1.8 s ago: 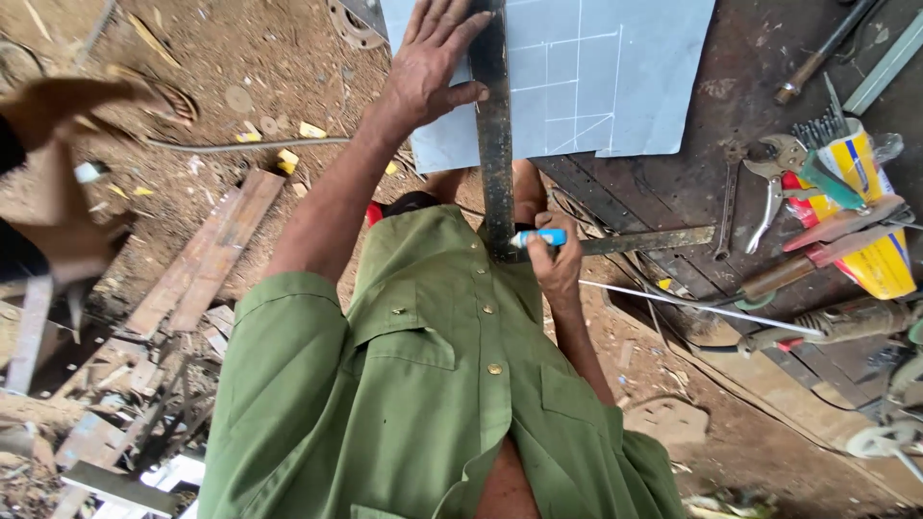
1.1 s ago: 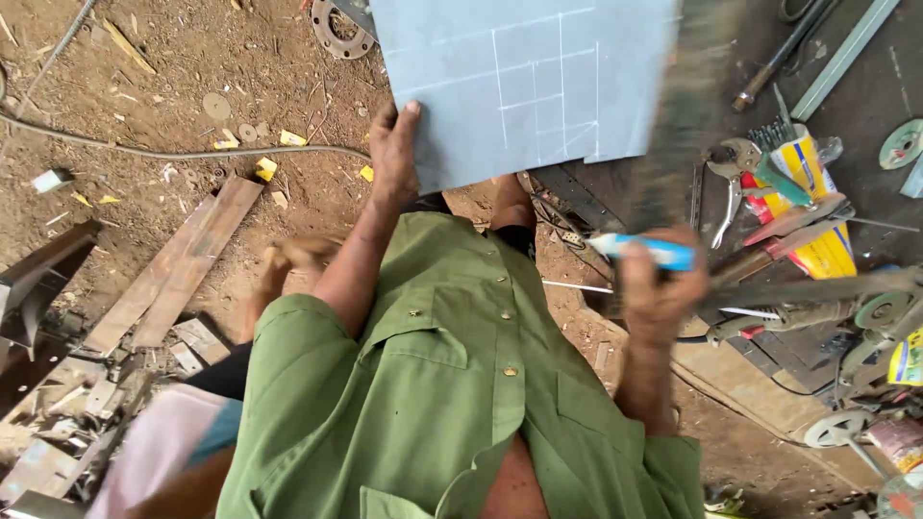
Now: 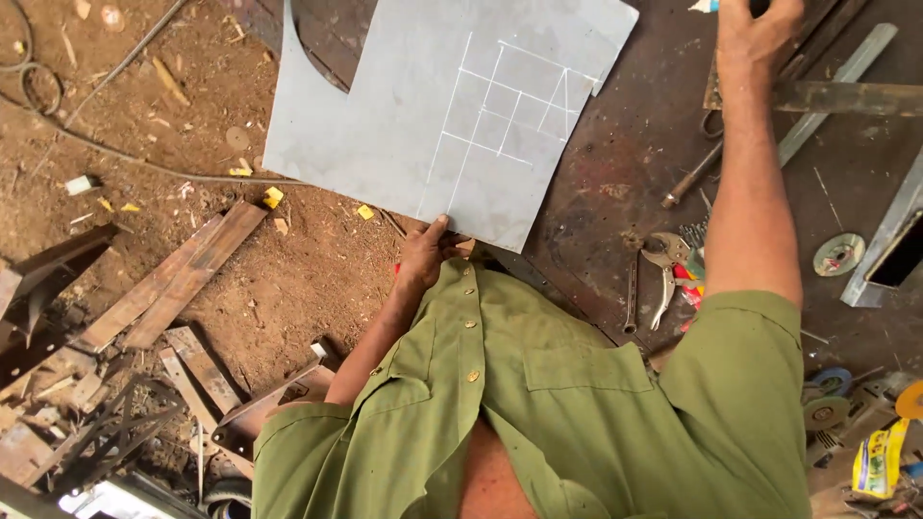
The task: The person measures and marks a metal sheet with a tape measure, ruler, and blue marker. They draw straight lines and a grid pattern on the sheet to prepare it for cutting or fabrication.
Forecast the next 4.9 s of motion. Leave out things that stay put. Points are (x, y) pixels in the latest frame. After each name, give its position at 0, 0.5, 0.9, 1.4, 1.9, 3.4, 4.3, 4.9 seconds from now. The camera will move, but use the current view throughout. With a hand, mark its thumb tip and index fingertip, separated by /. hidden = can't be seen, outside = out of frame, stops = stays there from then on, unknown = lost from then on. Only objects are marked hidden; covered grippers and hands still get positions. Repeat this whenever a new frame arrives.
grey metal sheet with grid lines: (440, 104) (429, 80) (423, 81) (405, 77) (407, 146) stops
L-shaped steel square ruler: (743, 50) (663, 141) (543, 190) (470, 185) (456, 187) (422, 220) (437, 201) (440, 209)
blue marker with white tip: (707, 6) (627, 203) (522, 267) (450, 282) (437, 275) (451, 334) (485, 295) (482, 292)
left hand: (445, 216)/(447, 226) (414, 192)/(414, 199) (390, 175)/(390, 180) (373, 192)/(361, 193) (454, 146)/(458, 60) (364, 166)/(353, 142) (377, 198)/(362, 171) (422, 196)/(396, 127)
right hand: outside (619, 190)/(637, 198) (515, 257)/(526, 266) (442, 275)/(455, 284) (431, 268)/(444, 275) (443, 326)/(455, 332) (473, 291)/(486, 292) (476, 290)/(487, 289)

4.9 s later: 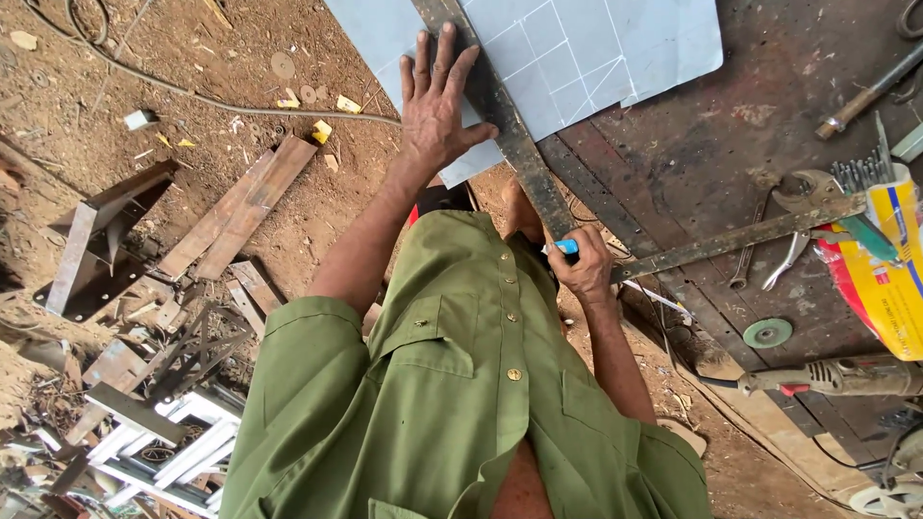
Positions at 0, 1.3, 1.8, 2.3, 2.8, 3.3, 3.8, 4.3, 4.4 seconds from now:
grey metal sheet with grid lines: (526, 58) (526, 58) (526, 58) (526, 58) (526, 58) (526, 58) outside outside outside
L-shaped steel square ruler: (519, 148) (523, 155) (526, 161) (528, 171) (527, 164) (517, 136) (533, 122) (571, 142) (569, 141)
blue marker with white tip: (562, 247) (559, 248) (561, 249) (524, 119) (574, 211) (544, 253) (506, 216) (545, 223) (544, 226)
left hand: (498, 133)/(474, 44) (499, 136)/(477, 46) (499, 134)/(479, 47) (501, 131)/(480, 46) (503, 127)/(481, 40) (420, 103)/(389, 73) (465, 133)/(454, 149) (571, 102)/outside (562, 106)/outside
right hand: (555, 244)/(568, 244) (549, 244)/(563, 245) (555, 247)/(567, 244) (516, 119)/(528, 111) (565, 212)/(575, 210) (534, 249)/(547, 250) (503, 213)/(511, 217) (540, 220)/(548, 225) (540, 222)/(548, 228)

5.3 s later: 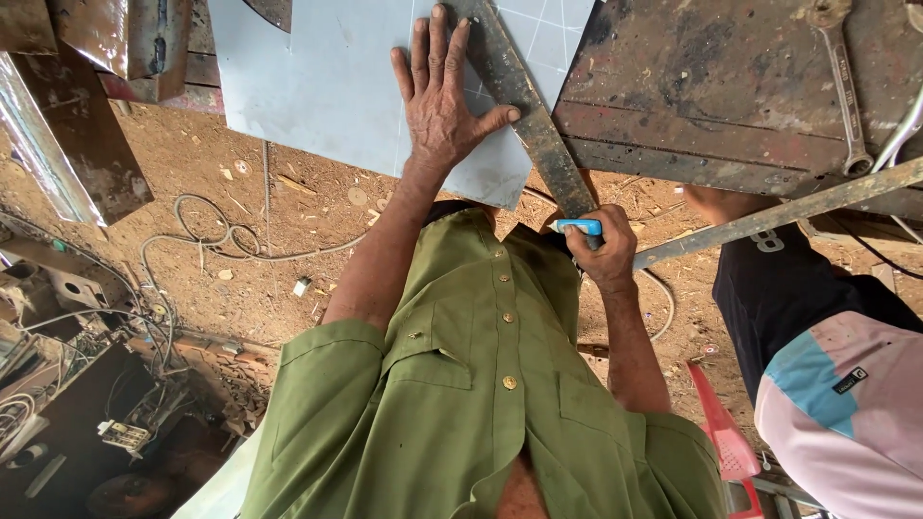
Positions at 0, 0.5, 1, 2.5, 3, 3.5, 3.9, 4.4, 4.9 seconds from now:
L-shaped steel square ruler: (539, 137) (541, 131) (544, 145) (525, 135) (523, 138) (527, 149) (528, 149) (529, 158) (533, 166)
blue marker with white tip: (577, 226) (579, 227) (575, 228) (547, 234) (551, 239) (551, 241) (551, 241) (574, 245) (588, 85)
right hand: (571, 226)/(582, 225) (571, 227)/(583, 223) (567, 227)/(580, 227) (541, 235)/(553, 237) (544, 239)/(556, 237) (543, 240)/(556, 236) (543, 241)/(557, 237) (569, 247)/(578, 239) (582, 92)/(588, 81)

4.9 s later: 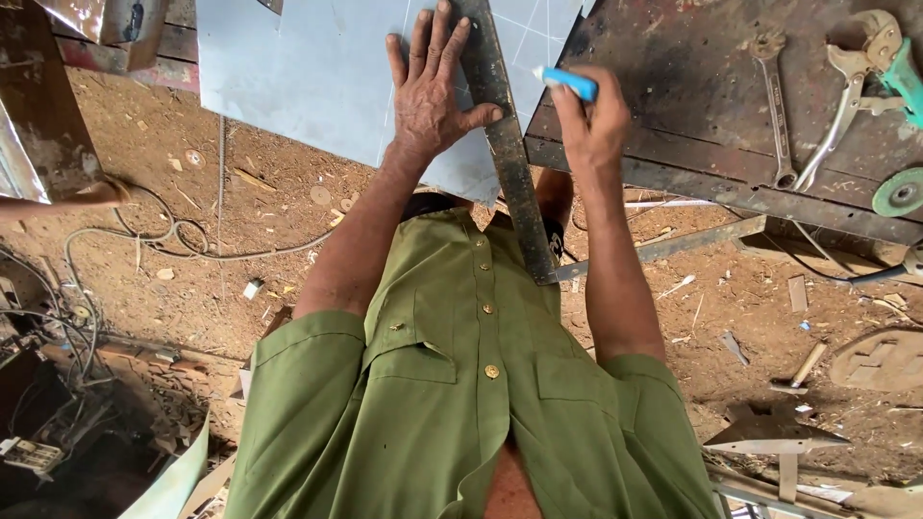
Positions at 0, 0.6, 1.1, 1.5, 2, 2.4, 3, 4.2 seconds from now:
L-shaped steel square ruler: (511, 159) (511, 162) (509, 162) (507, 150) (507, 158) (503, 152) (504, 156) (579, 163)
blue marker with white tip: (567, 82) (543, 30) (557, 175) (528, 215) (555, 190) (518, 32) (504, 27) (585, 255)
left hand: (506, 117)/(463, 24) (508, 120)/(466, 27) (505, 118)/(465, 29) (508, 118)/(468, 23) (508, 117)/(465, 24) (504, 119)/(461, 24) (504, 119)/(463, 26) (402, 172)/(396, 159)
right hand: (562, 88)/(567, 79) (537, 46)/(548, 18) (555, 171)/(554, 171) (524, 216)/(530, 211) (553, 191)/(559, 182) (511, 39)/(517, 29) (492, 29)/(503, 18) (569, 251)/(577, 253)

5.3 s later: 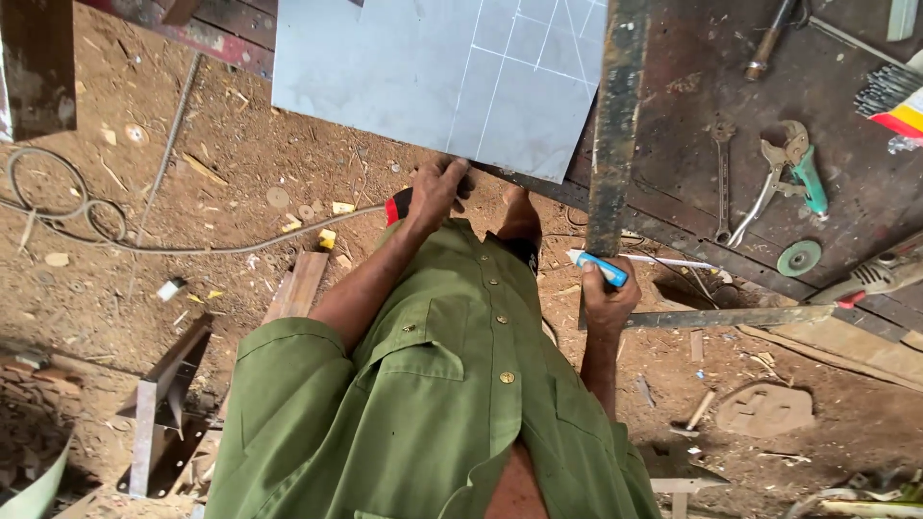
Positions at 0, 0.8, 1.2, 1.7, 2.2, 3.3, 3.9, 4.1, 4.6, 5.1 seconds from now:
grey metal sheet with grid lines: (440, 72) (458, 80) stops
L-shaped steel square ruler: (611, 166) (453, 162) (464, 163) (468, 161) (483, 154) (469, 166) stops
blue marker with white tip: (600, 268) (494, 258) (496, 260) (489, 246) (496, 238) (478, 242) (473, 240) (474, 242) (471, 239) (556, 197)
left hand: (464, 164)/(467, 174) (407, 96)/(394, 64) (425, 111)/(403, 53) (450, 111)/(423, 45) (467, 107)/(437, 30) (463, 109)/(433, 39) (464, 117)/(447, 33) (466, 115)/(449, 33) (457, 134)/(446, 33) (458, 135)/(450, 29)
right hand: (588, 264)/(594, 271) (483, 255)/(492, 257) (484, 257)/(494, 257) (479, 245)/(489, 245) (485, 236)/(493, 238) (470, 240)/(479, 241) (466, 240)/(475, 242) (466, 240)/(474, 242) (465, 239)/(473, 240) (549, 197)/(555, 193)

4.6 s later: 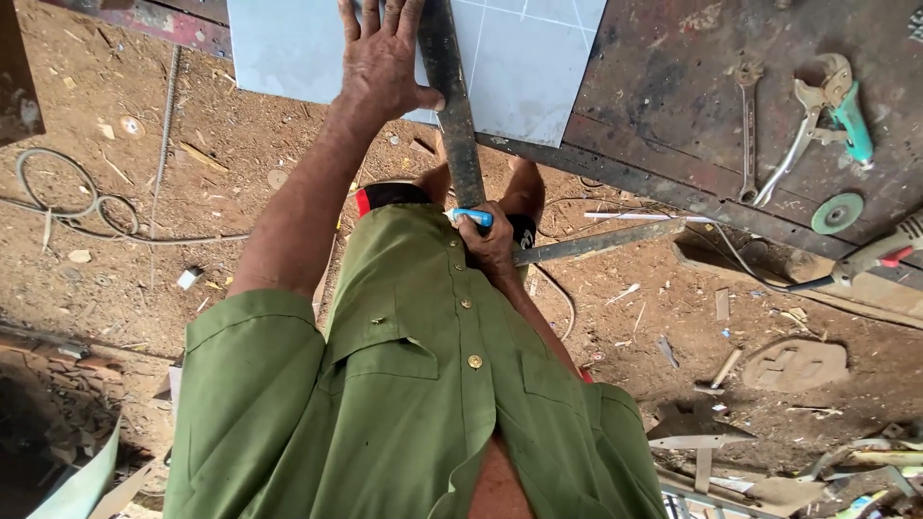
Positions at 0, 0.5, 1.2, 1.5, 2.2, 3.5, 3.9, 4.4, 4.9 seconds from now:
L-shaped steel square ruler: (459, 137) (459, 131) (460, 134) (463, 129) (463, 135) (479, 136) (488, 141) (485, 124) (485, 128)
blue marker with white tip: (470, 216) (559, 164) (546, 54) (567, 28) (521, 142) (519, 214) (531, 219) stops
left hand: (444, 101)/outside (444, 102)/outside (444, 104)/outside (448, 105)/outside (448, 107)/outside (448, 107)/outside (457, 108)/outside stops
right hand: (463, 217)/(472, 217) (551, 165)/(558, 159) (533, 55)/(541, 56) (555, 28)/(558, 32) (514, 139)/(515, 134) (506, 213)/(509, 206) (519, 218)/(522, 203) (523, 217)/(527, 201) (524, 217)/(529, 199)

